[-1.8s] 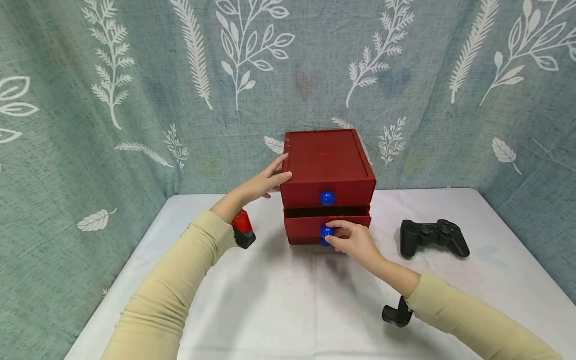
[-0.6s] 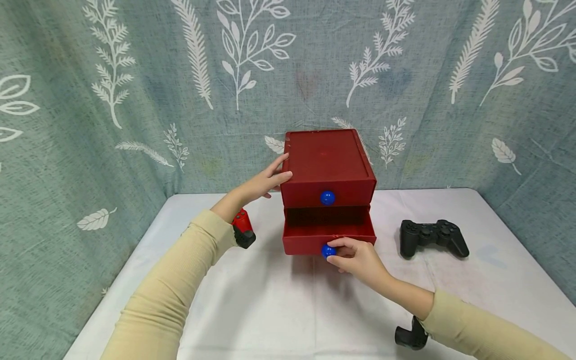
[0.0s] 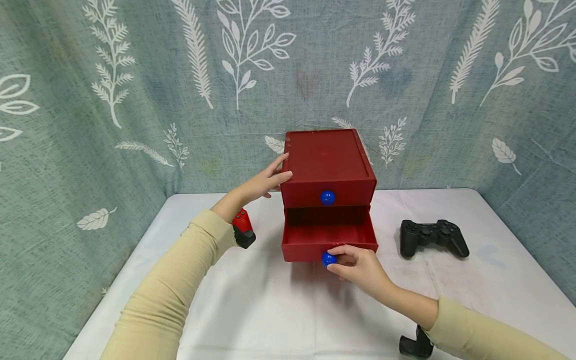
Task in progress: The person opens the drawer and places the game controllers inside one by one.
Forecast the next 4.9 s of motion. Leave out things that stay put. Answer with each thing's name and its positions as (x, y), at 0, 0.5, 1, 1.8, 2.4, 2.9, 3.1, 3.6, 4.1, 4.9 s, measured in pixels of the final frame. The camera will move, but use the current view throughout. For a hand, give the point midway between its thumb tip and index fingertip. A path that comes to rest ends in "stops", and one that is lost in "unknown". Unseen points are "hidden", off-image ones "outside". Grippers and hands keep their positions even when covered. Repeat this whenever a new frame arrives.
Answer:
right hand: (316, 262) (318, 270) (319, 276) (323, 279) (344, 252) (367, 224) (379, 211) (409, 195) (422, 200) (425, 218)

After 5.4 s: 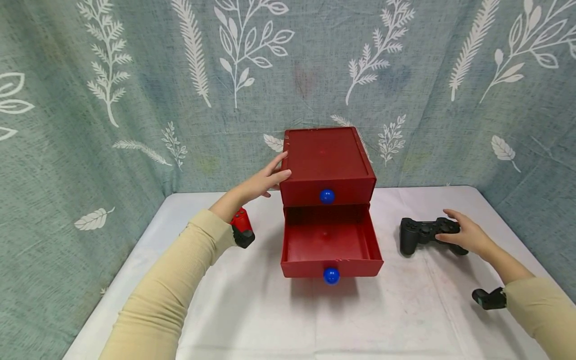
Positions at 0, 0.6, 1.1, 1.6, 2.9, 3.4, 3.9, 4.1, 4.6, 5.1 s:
black game controller: (433, 232) (432, 233) (432, 233) (433, 232) (438, 216) (439, 215) hidden hidden hidden (349, 238)
right hand: (426, 222) (428, 226) (428, 227) (433, 229) (441, 211) (440, 210) (430, 208) (421, 209) (388, 213) (357, 223)

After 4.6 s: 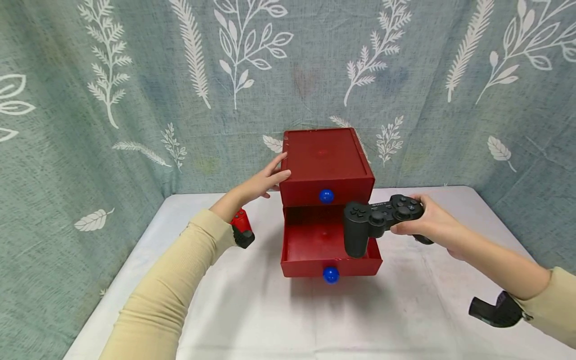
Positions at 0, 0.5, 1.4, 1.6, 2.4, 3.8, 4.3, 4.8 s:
black game controller: (383, 219) (353, 229) (326, 234) stops
right hand: (386, 212) (356, 223) (328, 234) (327, 231) (327, 226) (334, 234) (335, 231) (342, 226)

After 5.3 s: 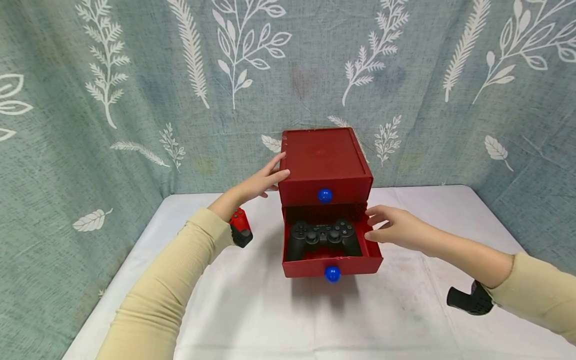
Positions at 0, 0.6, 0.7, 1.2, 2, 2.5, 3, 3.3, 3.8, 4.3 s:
right hand: (352, 225) (368, 233) (368, 238) (350, 265) (325, 278) (319, 279) (318, 276) (318, 272) (315, 262) (315, 258)

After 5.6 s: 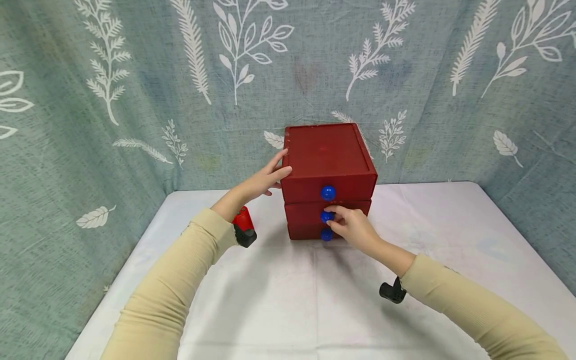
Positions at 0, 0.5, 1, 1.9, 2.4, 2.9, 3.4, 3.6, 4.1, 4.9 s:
red bottom drawer with blue knob: (324, 231) (324, 231) (324, 231) (324, 231) (324, 231) (324, 231) (324, 231) (325, 236) (327, 243) (329, 254)
right hand: (315, 218) (315, 217) (314, 222) (317, 238) (315, 237) (312, 236) (312, 239) (313, 245) (313, 258) (319, 281)

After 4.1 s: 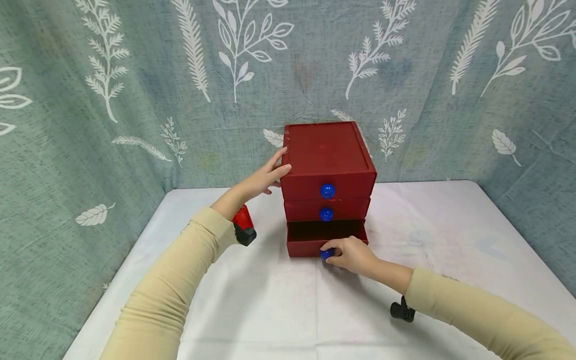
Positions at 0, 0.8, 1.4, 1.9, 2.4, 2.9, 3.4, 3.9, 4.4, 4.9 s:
red bottom drawer with blue knob: (326, 241) (328, 252) (330, 261) stops
right hand: (313, 256) (318, 279) (319, 296) (318, 306) (321, 307) (330, 265) (347, 209) (356, 172) (353, 164) (344, 161)

